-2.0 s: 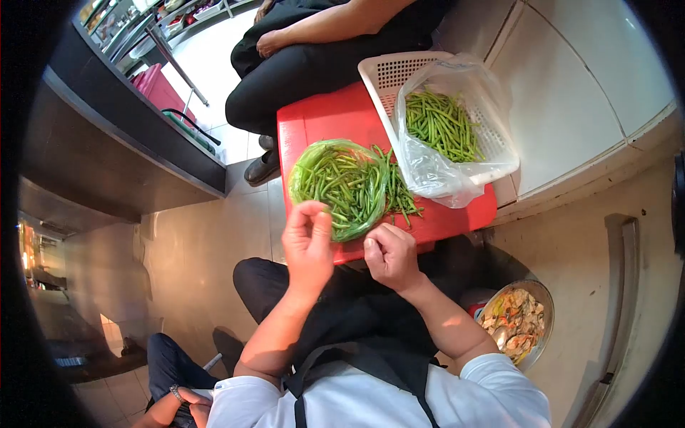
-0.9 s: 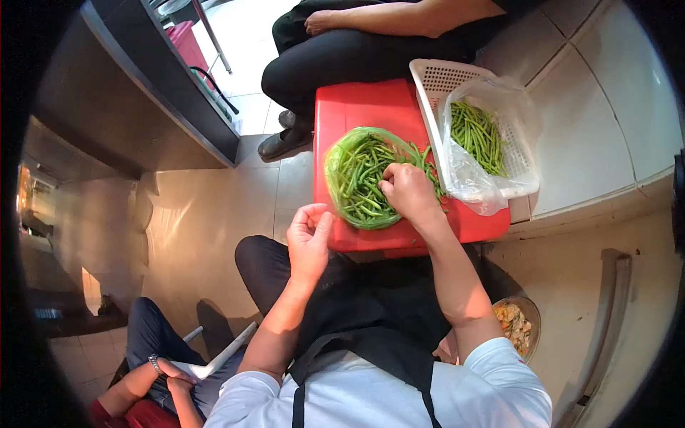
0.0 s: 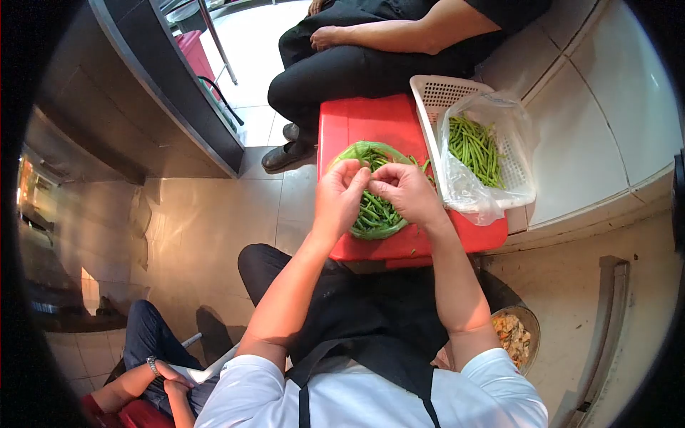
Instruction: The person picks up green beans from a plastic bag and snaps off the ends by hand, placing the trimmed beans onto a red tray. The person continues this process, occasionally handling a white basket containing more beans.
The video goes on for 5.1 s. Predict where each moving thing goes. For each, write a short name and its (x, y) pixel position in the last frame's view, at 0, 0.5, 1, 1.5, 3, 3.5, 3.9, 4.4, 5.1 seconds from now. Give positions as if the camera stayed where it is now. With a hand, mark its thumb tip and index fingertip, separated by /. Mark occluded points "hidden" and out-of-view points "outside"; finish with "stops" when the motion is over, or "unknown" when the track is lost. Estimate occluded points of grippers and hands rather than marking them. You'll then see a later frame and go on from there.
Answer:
thin green bean: (369, 175) (370, 179) (389, 193) (352, 183) (375, 196) (376, 210) (489, 156) hidden hidden
left hand: (365, 173)/(364, 167) (344, 165)/(331, 144) (385, 199)/(385, 194) (339, 173)/(337, 171) (371, 201)/(369, 193) (354, 199)/(354, 189) (322, 186)/(321, 175) (352, 175)/(330, 152) (343, 175)/(329, 147)
right hand: (370, 185)/(371, 184) (394, 189)/(396, 185) (399, 197)/(399, 193) (423, 212)/(428, 197) (431, 216)/(433, 214) (393, 224)/(398, 218) (499, 161)/(510, 154) (388, 167)/(384, 162) (386, 162)/(380, 157)

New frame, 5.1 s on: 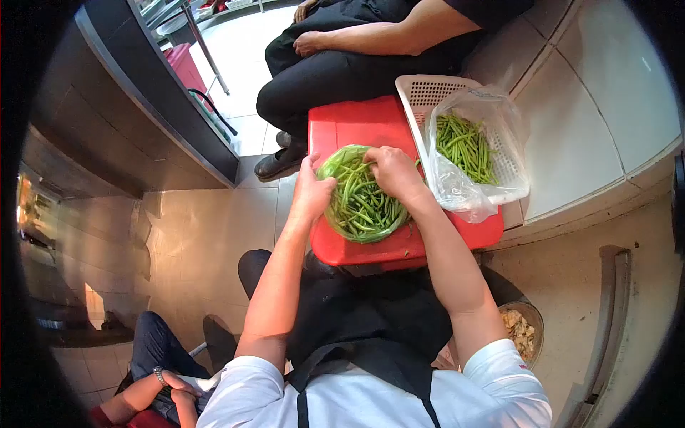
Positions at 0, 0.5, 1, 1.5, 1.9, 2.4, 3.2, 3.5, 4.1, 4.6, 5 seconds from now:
left hand: (333, 181)/(318, 153) (334, 191)/(319, 167) (333, 193)/(314, 166) (342, 208)/(312, 167) (336, 204)/(306, 168) (352, 174)/(338, 162) (355, 181)/(334, 163) (345, 192)/(314, 161) (356, 201)/(334, 160) (338, 195)/(321, 159) (345, 196)/(321, 162)
right hand: (375, 165)/(368, 160) (363, 179)/(359, 166) (380, 183)/(372, 176) (397, 194)/(379, 176) (399, 196)/(389, 182) (369, 195)/(381, 166) (353, 207)/(372, 155) (370, 187)/(368, 155) (375, 194)/(365, 177) (387, 208)/(386, 191) (386, 193)/(388, 183)

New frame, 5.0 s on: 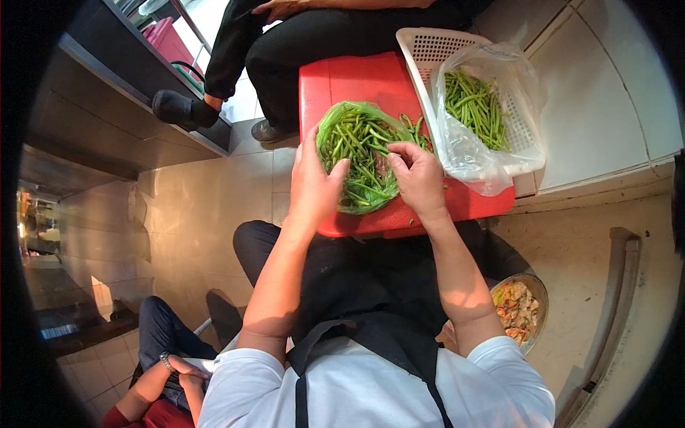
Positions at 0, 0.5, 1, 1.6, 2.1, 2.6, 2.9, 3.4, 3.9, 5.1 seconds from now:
long curved green bean: (374, 140) (367, 145) (372, 135) (370, 146) (368, 142) (377, 152) (358, 153) (353, 156) (355, 154) (368, 150)
left hand: (343, 162)/(314, 125) (338, 169)/(311, 134) (335, 157)/(318, 133) (330, 123)/(334, 135) (379, 155)/(384, 146) (321, 118)/(325, 125) (384, 161)/(389, 156) (377, 160)/(378, 158) (376, 167)/(380, 160) (365, 179)/(366, 176)
right hand: (389, 158)/(391, 146) (379, 160)/(378, 149) (386, 151)/(391, 141) (387, 168)/(399, 159) (390, 173)/(399, 170) (392, 181)/(401, 179) (390, 177)/(393, 172) (390, 177)/(392, 167) (393, 180)/(398, 174) (422, 182)/(429, 165)

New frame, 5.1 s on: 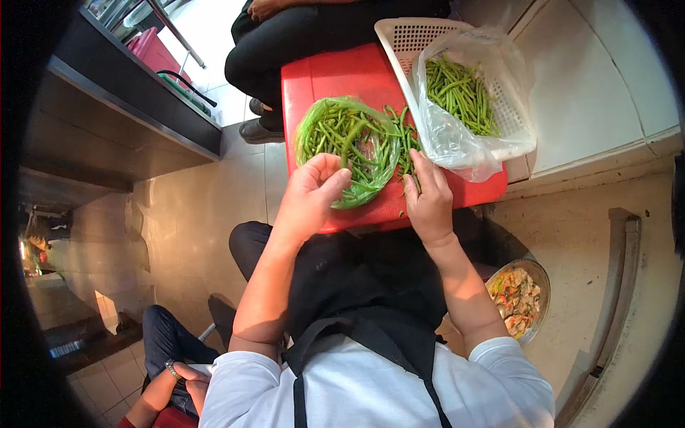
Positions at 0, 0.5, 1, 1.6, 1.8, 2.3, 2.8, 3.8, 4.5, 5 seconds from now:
long curved green bean: (349, 143) (364, 171) (377, 187) (364, 132) (418, 58) hidden hidden hidden hidden hidden
short green bean: hidden hidden hidden hidden hidden hidden (364, 140) (357, 157) (338, 148) (351, 150)
left hand: (348, 172)/(349, 170) (347, 193)/(341, 182) (375, 193)/(377, 186) (362, 136)/(360, 126) (424, 67)/(414, 52) (330, 106)/(315, 91) (312, 137)/(295, 116) (353, 166)/(352, 162) (331, 139)/(333, 135) (347, 151)/(341, 141)
right hand: (407, 172)/(413, 154) (392, 175)/(390, 161) (388, 191)/(385, 182) (407, 176)/(410, 167) (400, 180)/(400, 168) (391, 168)/(394, 159) (377, 151)/(376, 142) (371, 162)/(372, 156) (396, 169)/(400, 157) (364, 169)/(367, 158)

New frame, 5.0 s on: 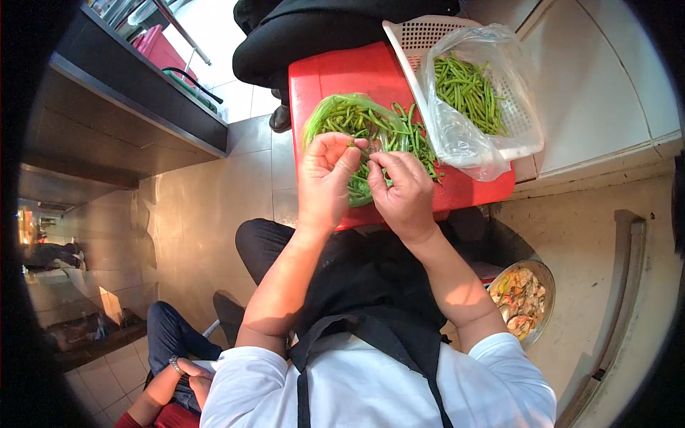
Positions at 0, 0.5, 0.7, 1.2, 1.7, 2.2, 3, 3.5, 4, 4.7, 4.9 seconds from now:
short green bean: (360, 148) (375, 158) (377, 146) hidden hidden hidden hidden hidden hidden hidden hidden
small bunch of green beans: hidden hidden hidden hidden hidden hidden hidden (349, 137) (352, 137) (334, 135) (335, 128)
left hand: (355, 149)/(349, 139) (374, 158)/(373, 152) (376, 147)/(373, 138) (428, 61)/(407, 45) (316, 150)/(298, 134) (326, 144)/(298, 117) (310, 139)/(295, 117) (325, 141)/(300, 114) (332, 139)/(315, 113) (331, 126)/(336, 120) (323, 114)/(329, 109)
right hand: (372, 167)/(376, 157) (388, 171)/(391, 165) (400, 178)/(402, 172) (422, 170)/(421, 158) (373, 156)/(371, 140) (366, 129)/(368, 117) (368, 142)/(361, 141) (345, 143)/(350, 129) (368, 147)/(371, 135) (360, 149)/(363, 142) (365, 144)/(368, 140)

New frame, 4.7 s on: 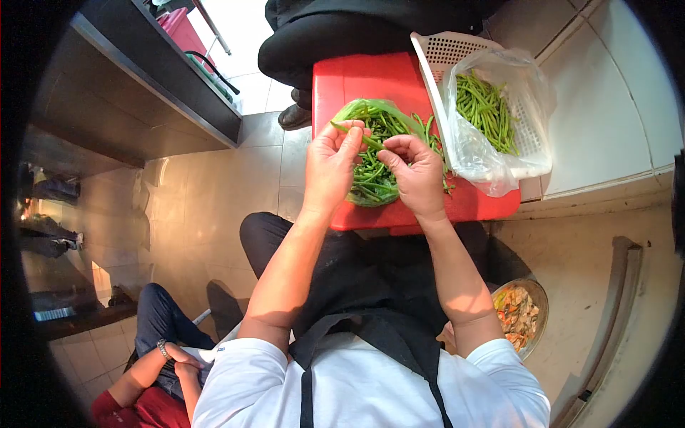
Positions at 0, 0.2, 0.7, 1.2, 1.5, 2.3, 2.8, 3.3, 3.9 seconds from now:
small bunch of green beans: (359, 136) (360, 130) (367, 126) (356, 125) (365, 123) (370, 122) (347, 118) (331, 117) (349, 119)
left hand: (358, 127)/(361, 122) (351, 115)/(357, 111) (373, 125)/(379, 121) (353, 114)/(358, 113) (357, 117)/(360, 121) (381, 131)/(384, 125) (353, 119)/(360, 118) (330, 112)/(336, 109) (355, 118)/(360, 116)
right hand: (381, 153)/(384, 146) (386, 149)/(389, 145) (382, 140)/(380, 135) (385, 141)/(383, 139) (385, 141)/(381, 146) (391, 141)/(385, 147) (400, 138)/(397, 135) (391, 149)/(391, 147) (385, 140)/(387, 133)

